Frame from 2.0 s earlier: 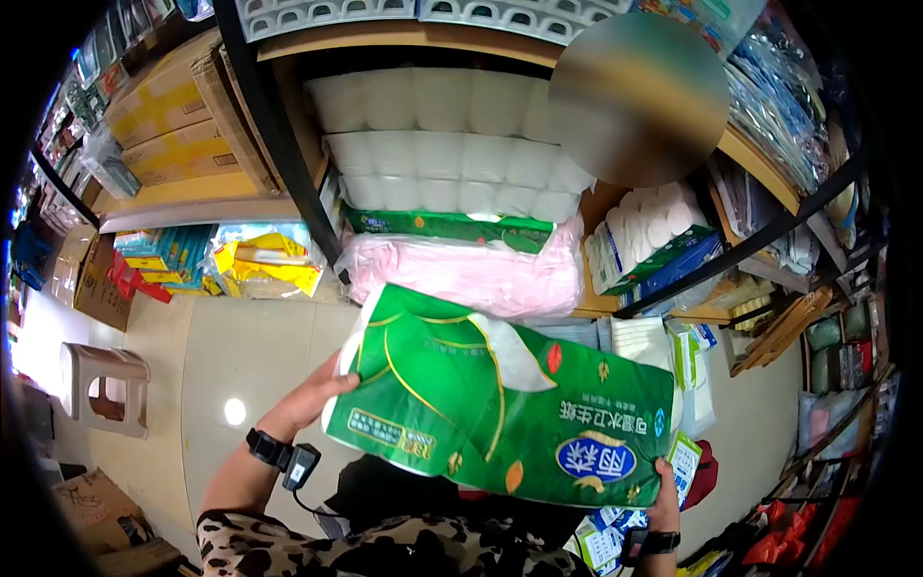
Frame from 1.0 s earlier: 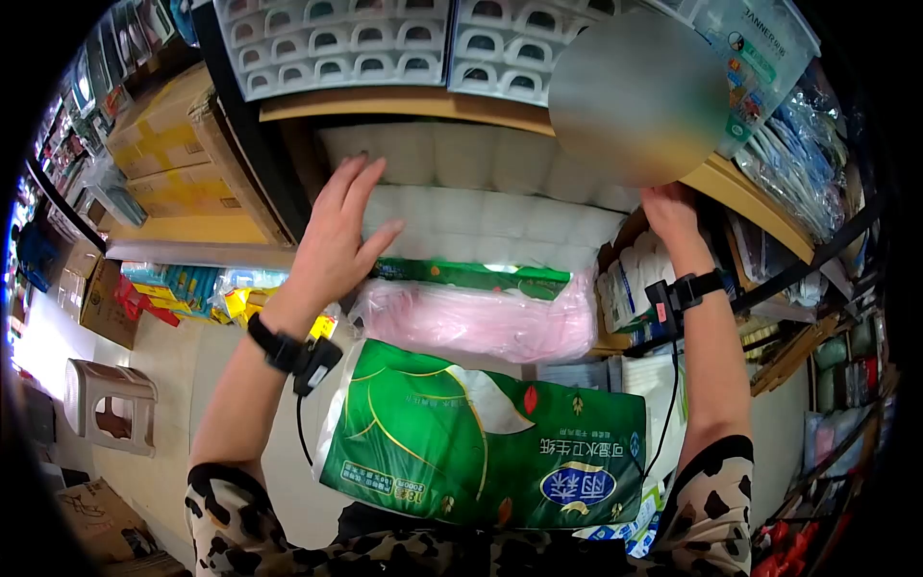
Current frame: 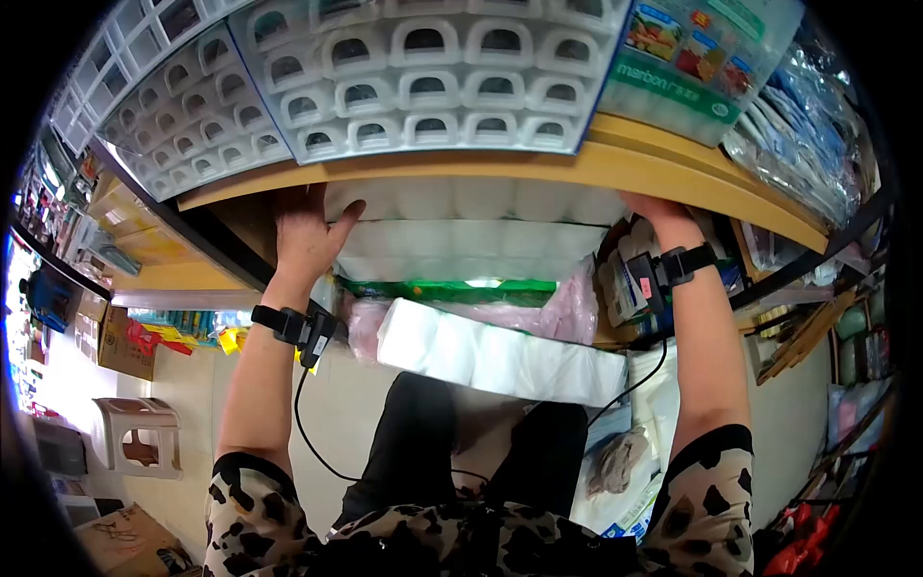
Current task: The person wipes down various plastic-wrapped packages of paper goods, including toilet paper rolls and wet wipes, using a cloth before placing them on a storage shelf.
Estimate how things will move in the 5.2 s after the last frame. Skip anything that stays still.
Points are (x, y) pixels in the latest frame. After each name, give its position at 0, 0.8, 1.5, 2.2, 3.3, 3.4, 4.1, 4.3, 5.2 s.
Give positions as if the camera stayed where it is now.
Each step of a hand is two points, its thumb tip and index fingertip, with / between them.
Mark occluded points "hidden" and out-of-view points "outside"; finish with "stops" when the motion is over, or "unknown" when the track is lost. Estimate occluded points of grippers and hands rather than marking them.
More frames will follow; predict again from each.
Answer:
green toilet paper pack: (498, 355) (517, 366) (523, 377) (612, 426) (538, 473) (493, 501) (252, 433) (268, 426) (297, 398)
left hand: (359, 206)/(329, 172) (378, 319)/(364, 300) (411, 319)/(409, 322) (498, 399)/(496, 361) (383, 470)/(379, 411) (338, 486)/(334, 427) (271, 448)/(308, 425) (271, 442)/(306, 422) (298, 407)/(268, 387)
right hand: (607, 157)/(612, 131) (629, 369)/(621, 370) (625, 368)/(603, 373) (702, 467)/(698, 452) (730, 517)/(720, 485) (719, 552)/(727, 496) (263, 512)/(227, 486) (272, 477)/(244, 452) (335, 418)/(304, 388)

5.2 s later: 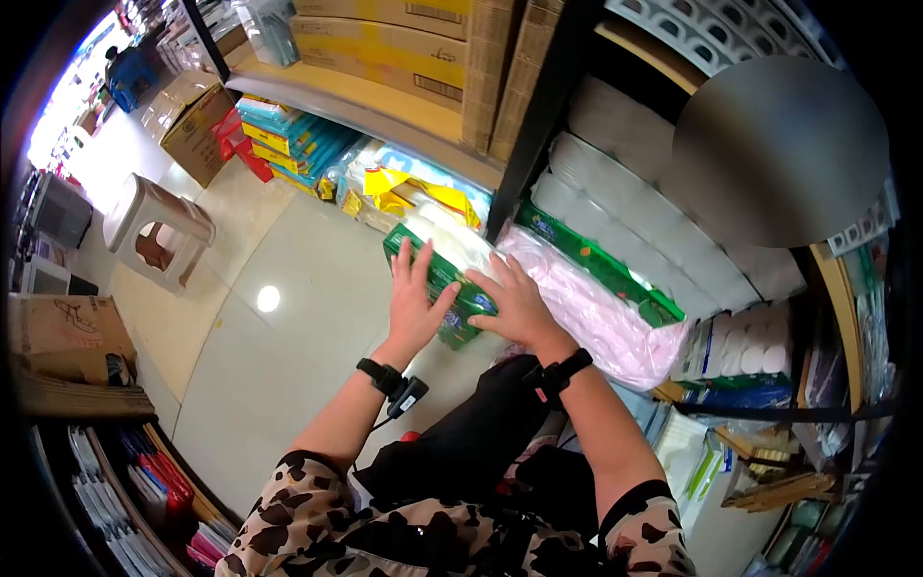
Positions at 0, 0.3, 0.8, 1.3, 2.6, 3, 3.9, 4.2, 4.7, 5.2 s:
green toilet paper pack: (444, 277) (462, 278) (456, 294) stops
green toilet paper pack: (738, 346) (738, 346) (738, 346) (752, 351) (754, 415) (761, 505) (619, 478) (589, 465) (566, 443) (574, 449)
beige cleaning cloth: (638, 500) (638, 500) (638, 500) (638, 500) (638, 500) (638, 500) hidden hidden hidden outside
left hand: (450, 286)/(429, 247) (447, 287)/(437, 254) (437, 296)/(436, 258) (435, 292)/(436, 257) (503, 349)/(516, 305) (572, 444)/(598, 404) (538, 415)/(550, 388) (525, 410)/(533, 366) (526, 416)/(532, 372) (529, 422)/(535, 370)
right hand: (479, 318)/(472, 271) (580, 320)/(590, 289) (754, 391)/(768, 390) (765, 363)/(785, 361) (787, 440)/(809, 424) (797, 531)/(826, 501) outside/(670, 568) (650, 572)/(636, 550) (611, 492)/(615, 488) outside

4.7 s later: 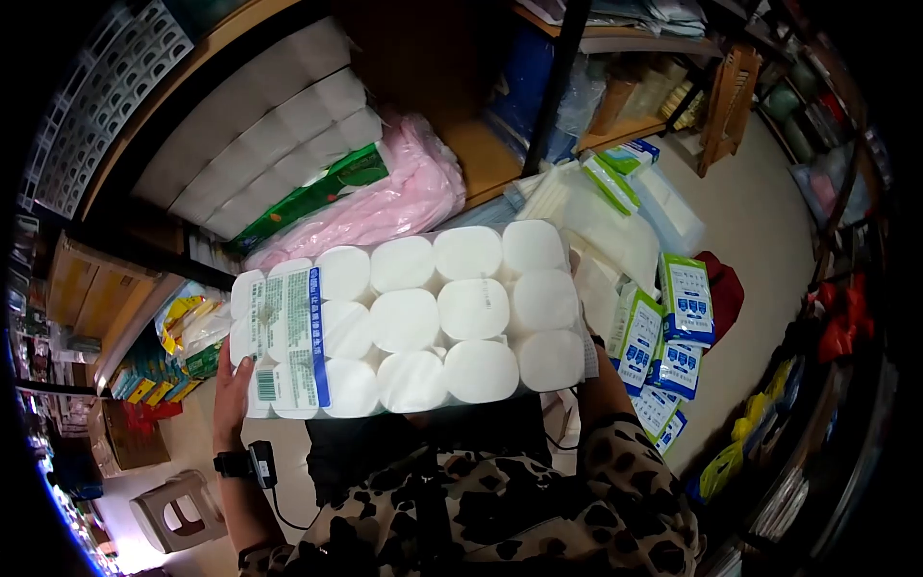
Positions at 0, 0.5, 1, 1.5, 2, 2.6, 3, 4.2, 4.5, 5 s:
green toilet paper pack: (411, 320) (403, 322) (392, 323) (370, 319) (366, 326) (389, 326) (403, 319) (669, 211) (691, 247) (257, 294)
beige cleaning cloth: hidden (645, 322) (529, 288) (369, 294) (276, 373) (581, 299) (587, 294) hidden hidden (493, 342)
left hand: (247, 359)/(237, 333) (255, 359)/(238, 330) (263, 362)/(244, 328) (265, 357)/(250, 323) (218, 355)/(240, 327) (265, 353)/(250, 320) (261, 353)/(247, 321) (399, 356)/(413, 313) (478, 393)/(471, 339) (199, 366)/(213, 303)
right hand: (550, 292)/(553, 285) (665, 372)/(670, 298) (513, 326)/(511, 281) (331, 331)/(324, 288) (284, 436)/(246, 410) (583, 327)/(579, 283) (580, 259)/(562, 242) (687, 322)/(678, 284) (700, 341)/(702, 294) (482, 393)/(481, 311)

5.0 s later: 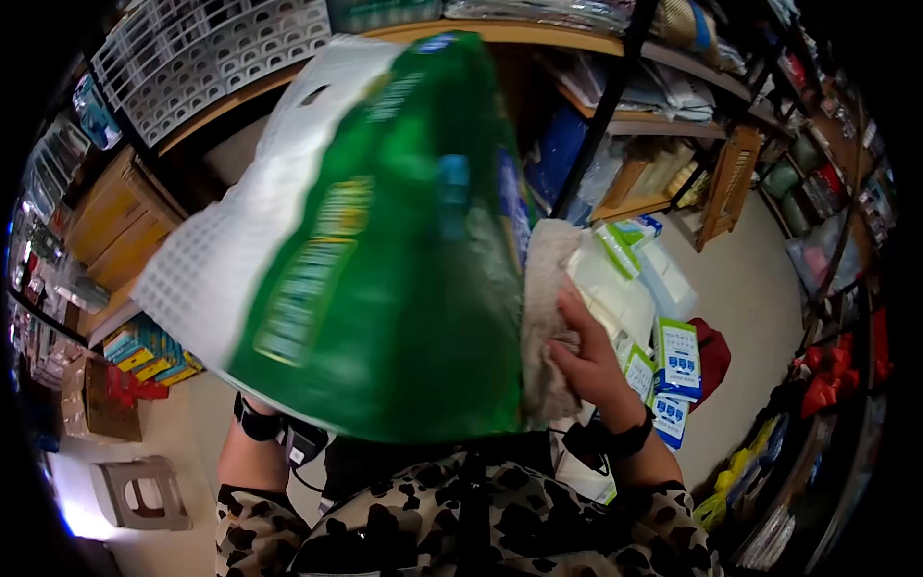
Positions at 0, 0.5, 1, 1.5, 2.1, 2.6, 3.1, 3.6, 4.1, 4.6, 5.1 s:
green toilet paper pack: (375, 252) (326, 308) (321, 351) (389, 363) (364, 305) (426, 314) (441, 312) (448, 314) (442, 332) (441, 374) (393, 371)
beige cleaning cloth: (549, 317) (505, 348) (496, 344) (605, 308) (393, 268) (352, 274) (614, 286) (572, 383) (570, 411) (569, 363) (564, 313)
left hand: (311, 292)/(321, 254) (222, 376)/(235, 361) (178, 397)/(197, 381) (223, 361)/(245, 343) (270, 288)/(270, 271) (263, 304)/(265, 283) (267, 303)/(269, 281) (267, 298)/(266, 279) (260, 305)/(264, 284) (254, 343)/(261, 323) (241, 373)/(261, 366)
right hand: (541, 352)/(547, 291) (502, 345)/(504, 314) (492, 332)/(499, 301) (598, 288)/(577, 277) (409, 299)/(377, 238) (390, 335)/(360, 291) (619, 264)/(611, 247) (582, 298)/(567, 295) (588, 328)/(565, 328) (608, 359)/(582, 359) (554, 293)/(528, 302)

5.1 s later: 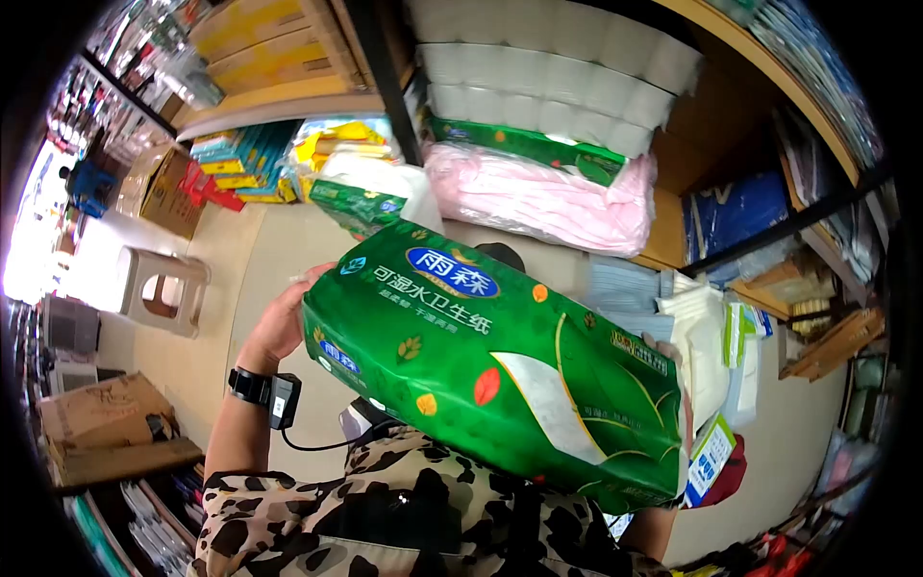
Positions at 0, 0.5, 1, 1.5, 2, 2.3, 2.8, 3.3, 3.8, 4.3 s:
green toilet paper pack: (498, 368) (486, 364) (476, 334) (257, 190) (162, 237) (206, 325) (165, 315) (220, 296) (330, 272) (355, 267)
beige cleaning cloth: (684, 404) hidden hidden hidden (488, 330) (530, 317) (553, 338) (574, 351) (598, 355) (618, 330)
left hand: (310, 273)/(340, 270) (333, 297)/(353, 298) (299, 275)/(329, 246) unknown
right hand: (690, 379)/(661, 365) (705, 458)/(673, 443) (677, 447)/(668, 425) (648, 312)/(661, 268) (479, 315)/(484, 276) (542, 324)/(548, 291) (563, 321)/(570, 290) (587, 335)/(592, 307) (617, 338)/(624, 312) (644, 306)/(639, 290)

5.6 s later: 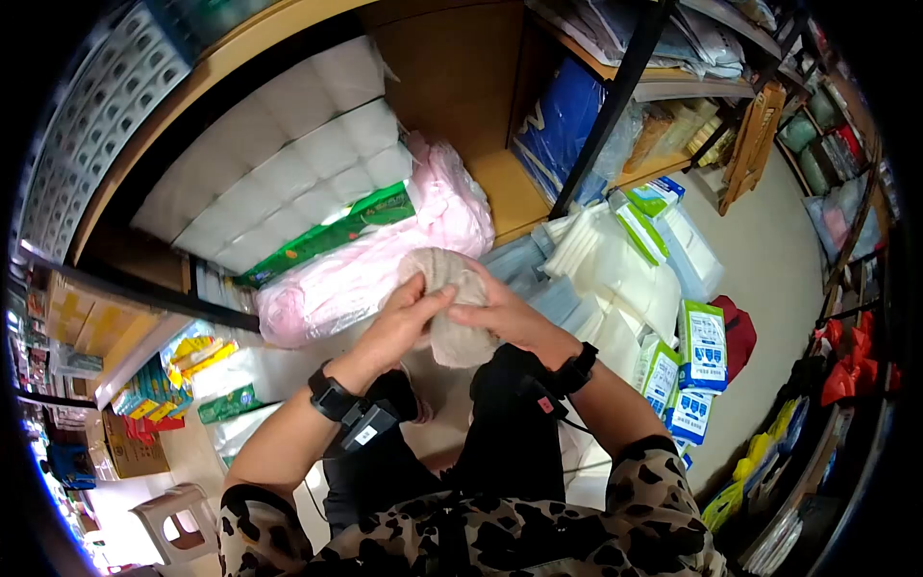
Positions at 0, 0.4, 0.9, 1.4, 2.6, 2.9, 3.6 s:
beige cleaning cloth: (451, 306) (544, 219) (504, 192) (486, 174) (532, 199) (505, 229) (506, 212)
left hand: (450, 289)/(452, 279) (429, 256)/(427, 234) (413, 265)/(422, 227) (411, 271)/(415, 239) (415, 261)/(421, 229) stops
right hand: (454, 300)/(445, 269) (549, 201)/(543, 202) (496, 216)/(496, 198) (474, 199)/(469, 183) (521, 206)/(526, 196) (503, 233)/(504, 229) (493, 230)/(487, 212)

